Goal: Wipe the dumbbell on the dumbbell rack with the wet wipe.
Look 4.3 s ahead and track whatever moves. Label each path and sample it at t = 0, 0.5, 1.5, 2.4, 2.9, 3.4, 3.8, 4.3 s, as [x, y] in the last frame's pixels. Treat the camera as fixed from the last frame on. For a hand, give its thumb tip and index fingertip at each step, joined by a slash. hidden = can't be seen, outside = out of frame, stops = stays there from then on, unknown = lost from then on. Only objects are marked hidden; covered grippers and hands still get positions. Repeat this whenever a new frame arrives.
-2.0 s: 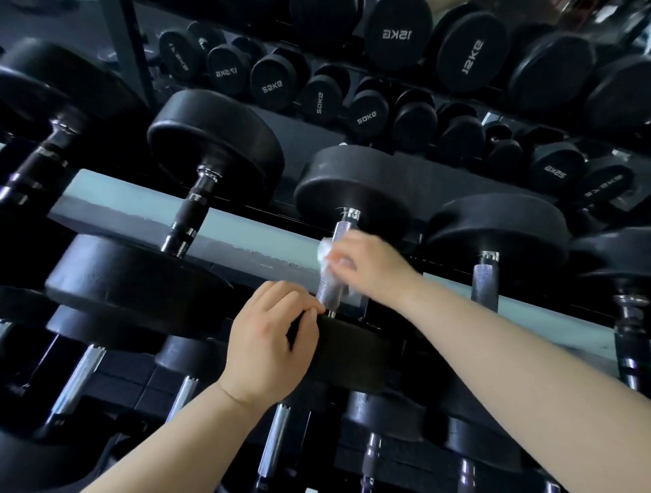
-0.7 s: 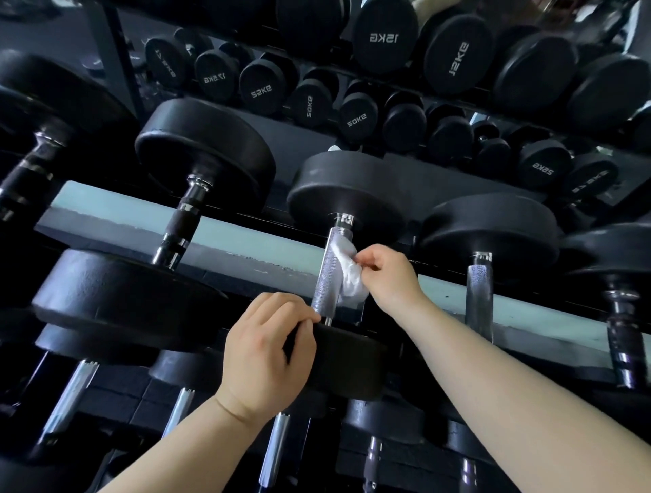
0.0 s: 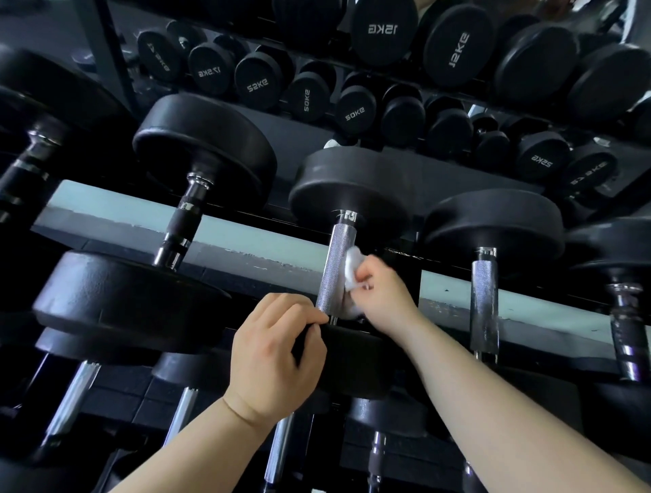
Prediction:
white wet wipe: [352, 276] [351, 289] [358, 264] [308, 259] [325, 269] [320, 264] [315, 276] [328, 252]
left hand: [306, 313]/[316, 317] [307, 316]/[315, 317] [308, 319]/[316, 318] [311, 246]/[295, 254] [336, 256]/[328, 257] [328, 258]/[336, 251] [326, 267]/[327, 262] [331, 236]/[346, 239]
right hand: [354, 282]/[355, 282] [349, 297]/[355, 293] [355, 267]/[352, 269] [368, 284]/[355, 295] [367, 291]/[351, 302] stops

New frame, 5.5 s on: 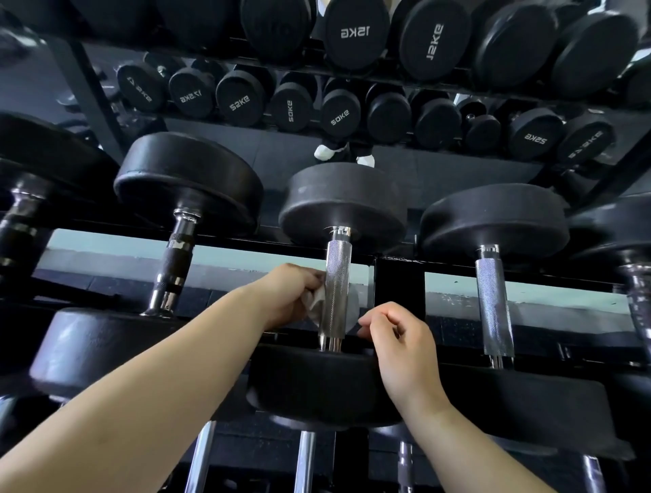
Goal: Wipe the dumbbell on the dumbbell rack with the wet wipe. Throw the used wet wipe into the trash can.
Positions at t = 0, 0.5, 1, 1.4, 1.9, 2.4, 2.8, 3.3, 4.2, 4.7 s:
white wet wipe: [319, 302] [304, 307] [332, 322] [328, 298] [317, 258] [321, 300] [425, 383] outside hidden outside
left hand: [314, 294]/[339, 295] [311, 294]/[311, 258] [343, 330]/[331, 303] [317, 322]/[324, 337] [311, 330]/[319, 344] [305, 326]/[315, 345] [472, 371]/[426, 408] outside unknown
right hand: [367, 314]/[354, 329] [367, 309]/[356, 320] [317, 300]/[314, 295] [339, 265]/[329, 274] [332, 247]/[331, 244] [323, 272]/[320, 274] [418, 327]/[424, 344] outside unknown

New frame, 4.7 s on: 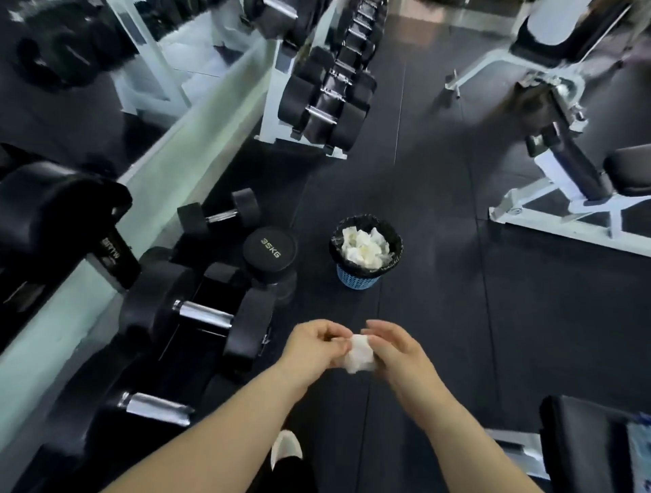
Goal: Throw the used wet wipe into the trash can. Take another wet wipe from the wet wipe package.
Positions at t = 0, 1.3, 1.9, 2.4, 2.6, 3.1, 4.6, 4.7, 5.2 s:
left hand: [347, 343]/[354, 338] [420, 208]/[428, 207] [592, 340]/[602, 347] outside outside outside outside outside outside
right hand: [364, 343]/[356, 329] [454, 214]/[447, 213] outside/[646, 455] outside outside outside outside outside outside

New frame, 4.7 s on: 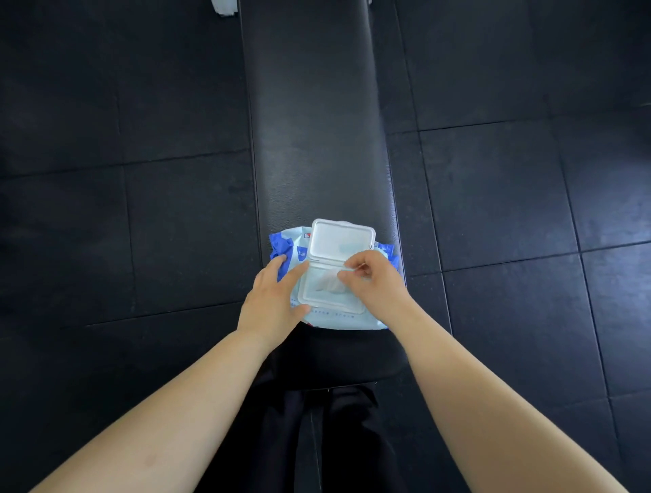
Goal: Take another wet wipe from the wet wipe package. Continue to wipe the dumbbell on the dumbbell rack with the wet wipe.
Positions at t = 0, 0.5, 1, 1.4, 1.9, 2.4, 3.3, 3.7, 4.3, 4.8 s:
white wet wipe: [338, 282] [389, 263] outside outside outside hidden hidden hidden hidden outside
left hand: [308, 299]/[303, 252] [319, 289]/[307, 248] outside outside outside unknown
right hand: [336, 272]/[340, 269] [403, 241]/[390, 251] outside outside unknown

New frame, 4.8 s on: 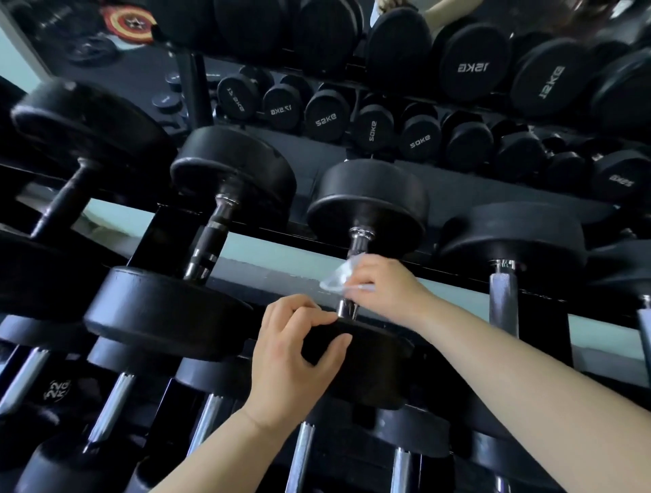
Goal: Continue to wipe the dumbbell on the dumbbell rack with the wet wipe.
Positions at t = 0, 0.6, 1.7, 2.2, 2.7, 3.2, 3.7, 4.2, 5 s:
white wet wipe: [344, 275] [349, 262] [372, 267] [372, 267] [372, 280] [366, 299] [335, 284] [332, 257] [338, 298]
left hand: [344, 331]/[331, 311] [342, 330]/[331, 311] [340, 326]/[331, 311] [340, 328]/[333, 313] [338, 326]/[330, 312] [340, 329]/[334, 311] [333, 256]/[329, 263] [340, 241]/[339, 240] [357, 288]/[346, 288]
right hand: [340, 286]/[337, 287] [338, 267]/[332, 265] [368, 258]/[367, 263] [369, 253]/[366, 256] [367, 266]/[364, 271] [358, 286]/[354, 291] [353, 267]/[338, 260] [375, 267]/[363, 275] [375, 275]/[367, 289]

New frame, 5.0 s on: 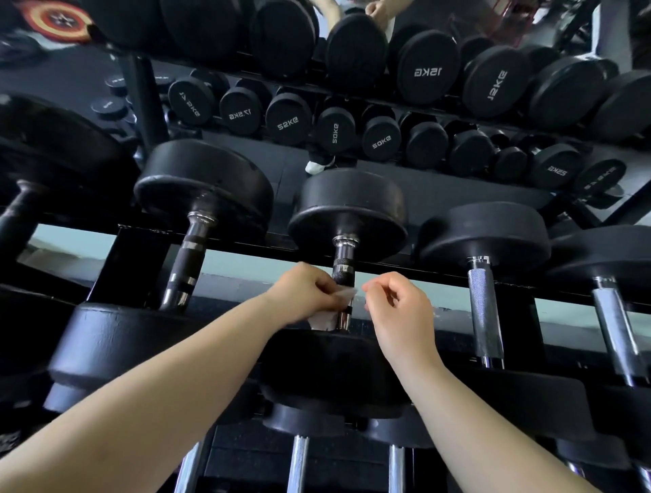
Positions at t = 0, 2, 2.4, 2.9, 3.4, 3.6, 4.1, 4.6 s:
white wet wipe: [330, 309] [323, 298] [321, 301] [325, 290] [322, 304] [320, 291] [289, 288] [234, 271]
left hand: [347, 297]/[337, 299] [329, 289]/[340, 302] [326, 284]/[338, 293] [325, 304]/[348, 279] [325, 307]/[348, 289] [325, 302]/[345, 284] [292, 270]/[309, 257] [136, 292]/[143, 274]
right hand: [367, 284]/[362, 299] [378, 317]/[365, 327] [379, 317]/[364, 329] [376, 312]/[364, 328] [378, 315]/[364, 330] [379, 317]/[364, 331] [345, 281]/[349, 259] [250, 255]/[237, 257]

